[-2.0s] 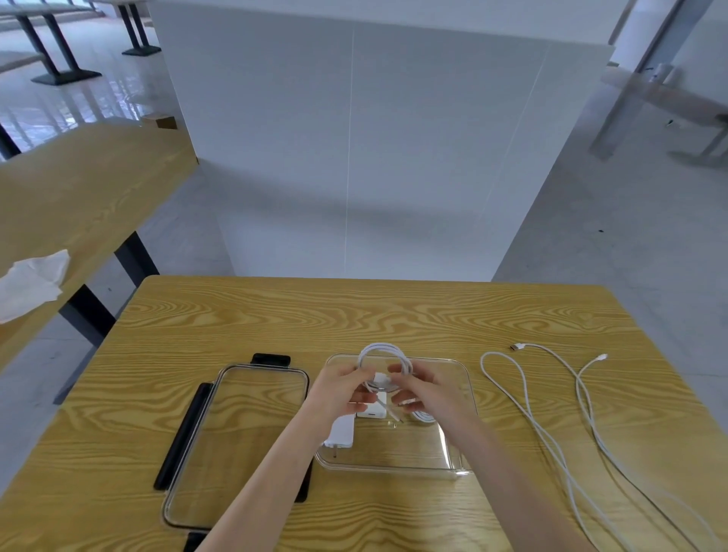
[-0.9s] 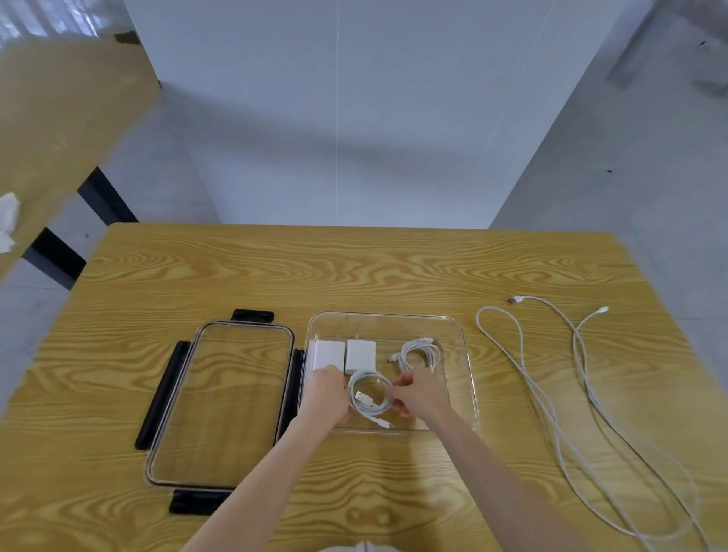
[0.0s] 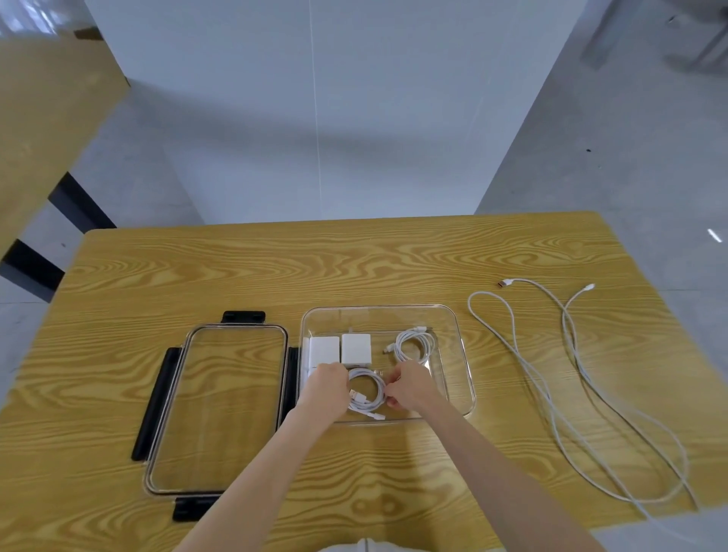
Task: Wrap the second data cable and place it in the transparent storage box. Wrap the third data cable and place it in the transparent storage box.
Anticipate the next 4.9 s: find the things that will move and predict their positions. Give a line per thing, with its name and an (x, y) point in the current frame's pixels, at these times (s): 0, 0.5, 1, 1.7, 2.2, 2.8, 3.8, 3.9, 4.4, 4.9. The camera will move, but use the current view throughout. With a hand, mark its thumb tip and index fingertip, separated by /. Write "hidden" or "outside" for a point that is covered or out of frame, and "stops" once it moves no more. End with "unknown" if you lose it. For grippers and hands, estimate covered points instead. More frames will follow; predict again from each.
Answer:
long white data cable: (565, 393) (565, 393) (565, 393) (560, 380) (519, 343) (441, 360) (423, 334) (426, 330) (391, 365) (397, 375)
left hand: (335, 382)/(343, 390) (434, 360)/(431, 333) (559, 384)/(546, 363) (546, 388)/(546, 395) (500, 290)/(506, 292) (402, 309)/(417, 297) (342, 264)/(348, 272) (336, 263)/(342, 270) (319, 250)/(338, 248) (375, 266)/(381, 261)
right hand: (391, 391)/(388, 394) (477, 329)/(469, 322) (582, 378)/(583, 359) (566, 357)/(565, 357) (518, 319)/(511, 319) (428, 344)/(424, 353) (401, 280)/(393, 290) (416, 266)/(407, 278) (421, 249)/(412, 254) (373, 290)/(370, 294)

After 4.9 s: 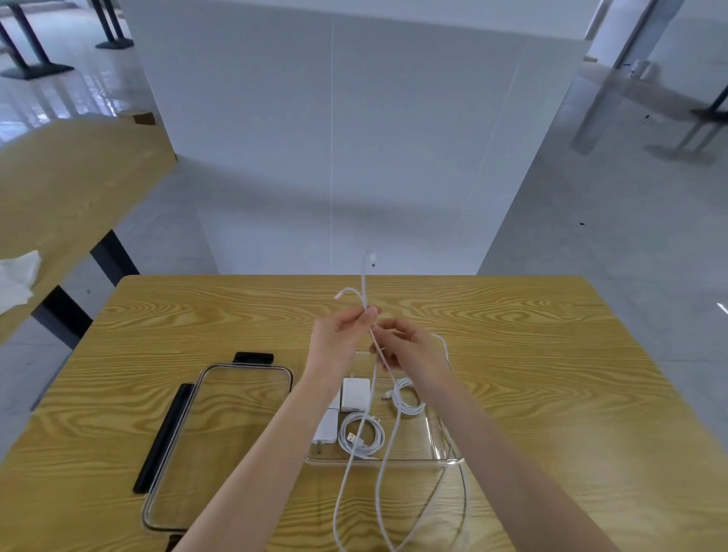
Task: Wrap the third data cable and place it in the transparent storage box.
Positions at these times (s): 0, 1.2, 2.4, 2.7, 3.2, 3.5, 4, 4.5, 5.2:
long white data cable: (390, 404) (400, 367) (414, 375) (410, 375) (356, 362) (368, 359) (364, 338) (367, 332) (383, 357)
left hand: (374, 308)/(380, 305) (371, 335)/(385, 330) (380, 316)/(408, 343) (360, 316)/(384, 320) (351, 299)/(388, 318) (390, 325)/(416, 362) (362, 308)/(394, 328) (374, 297)/(415, 317) (396, 329)/(410, 351)
right hand: (373, 330)/(370, 333) (467, 358)/(458, 336) (374, 308)/(389, 324) (371, 301)/(368, 327) (352, 379)/(357, 410) (384, 385)/(389, 381) (375, 309)/(361, 312) (372, 386)/(371, 408) (392, 335)/(414, 328)

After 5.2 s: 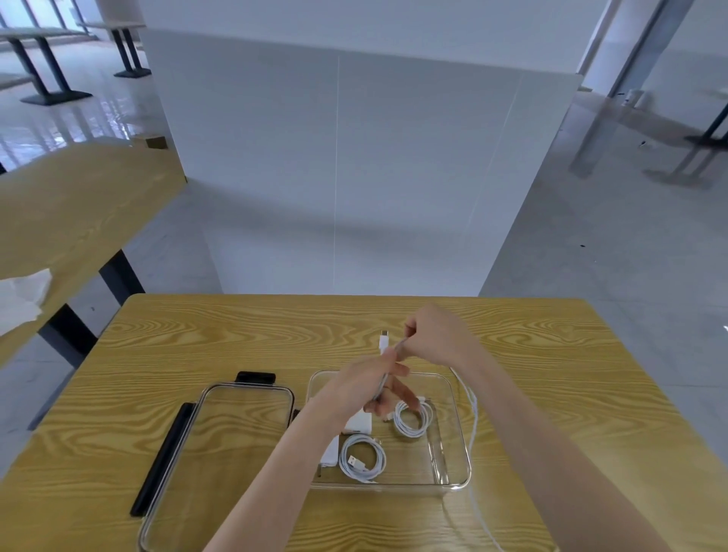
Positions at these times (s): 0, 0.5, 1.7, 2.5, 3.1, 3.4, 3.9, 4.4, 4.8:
long white data cable: (384, 378) (345, 333) (349, 333) (374, 379) (355, 340) (376, 349) (371, 367) (363, 332) (389, 386)
left hand: (398, 350)/(411, 372) (335, 295)/(369, 302) (329, 302)/(371, 309) (384, 343)/(403, 380) (345, 302)/(380, 309) (377, 317)/(406, 356) (372, 332)/(406, 361) (360, 295)/(403, 308) (404, 349)/(426, 377)
right hand: (394, 355)/(415, 349) (350, 369)/(336, 358) (365, 341)/(362, 370) (384, 345)/(416, 342) (349, 389)/(344, 420) (381, 402)/(427, 401) (385, 338)/(394, 356) (357, 413)/(373, 443) (394, 343)/(423, 350)

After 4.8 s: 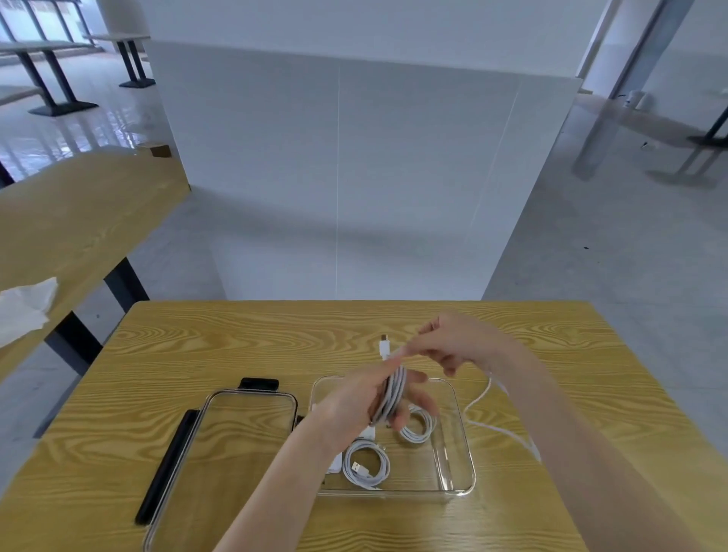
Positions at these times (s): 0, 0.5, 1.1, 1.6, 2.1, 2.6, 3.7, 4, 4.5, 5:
long white data cable: (391, 392) (357, 349) (392, 397) (379, 353) (389, 365) (394, 394) (365, 367) (368, 380) (374, 387) (352, 375)
left hand: (405, 354)/(428, 383) (348, 310)/(387, 321) (406, 358)/(432, 390) (370, 320)/(401, 326) (393, 318)/(416, 341) (405, 355)/(434, 385) (357, 325)/(382, 340) (371, 340)/(387, 362) (369, 355)/(380, 377) (339, 351)/(336, 383)
right hand: (396, 348)/(425, 355) (364, 403)/(367, 423) (395, 363)/(414, 361) (376, 361)/(388, 387) (377, 427)/(415, 436) (408, 363)/(430, 364) (388, 369)/(382, 386) (371, 367)/(368, 385) (381, 365)/(392, 395) (398, 409)/(402, 416)

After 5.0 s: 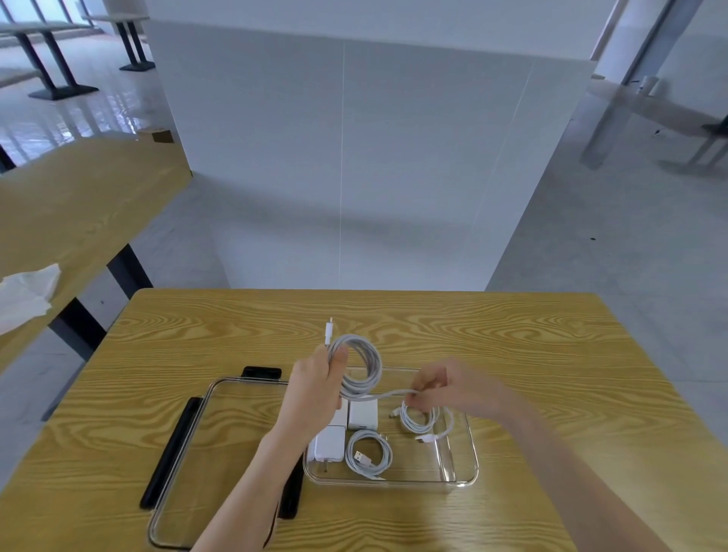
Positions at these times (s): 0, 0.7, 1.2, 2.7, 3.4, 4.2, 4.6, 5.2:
long white data cable: (356, 366) (388, 396) (372, 367) (384, 392) stops
left hand: (342, 343)/(339, 374) (376, 367)/(360, 399) (358, 345)/(349, 376) (373, 372)/(359, 405) (373, 364)/(352, 386) (372, 368)/(363, 398) (370, 363)/(364, 394) (365, 362)/(362, 394)
right hand: (402, 401)/(406, 408) (436, 322)/(429, 322) (386, 373)/(374, 377) (412, 303)/(406, 306) (404, 358)/(398, 358) (387, 381)/(380, 383) (377, 366)/(365, 371) (370, 361)/(360, 362)

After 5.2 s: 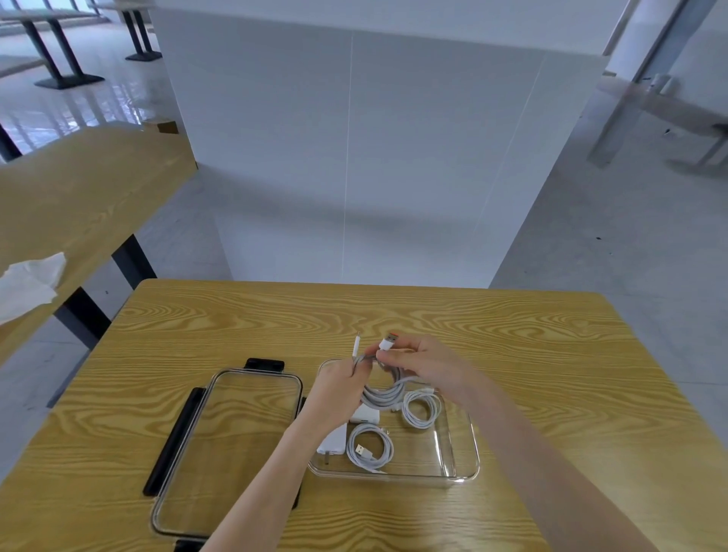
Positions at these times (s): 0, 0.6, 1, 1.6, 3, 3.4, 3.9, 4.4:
long white data cable: (383, 382) (399, 408) (378, 358) (379, 373) (389, 380) (392, 386) (426, 414) (429, 450)
left hand: (369, 357)/(365, 388) (379, 388)/(378, 411) (378, 392)/(387, 396) (374, 363)/(392, 392) (381, 377)/(387, 387) (386, 387)/(389, 396) (419, 413)/(403, 416) (411, 441)/(398, 445)
right hand: (374, 355)/(364, 356) (350, 341)/(346, 347) (361, 423)/(344, 408) (381, 413)/(374, 406) (405, 377)/(397, 379) (400, 386)/(396, 378) (439, 412)/(441, 408) (450, 435)/(441, 429)

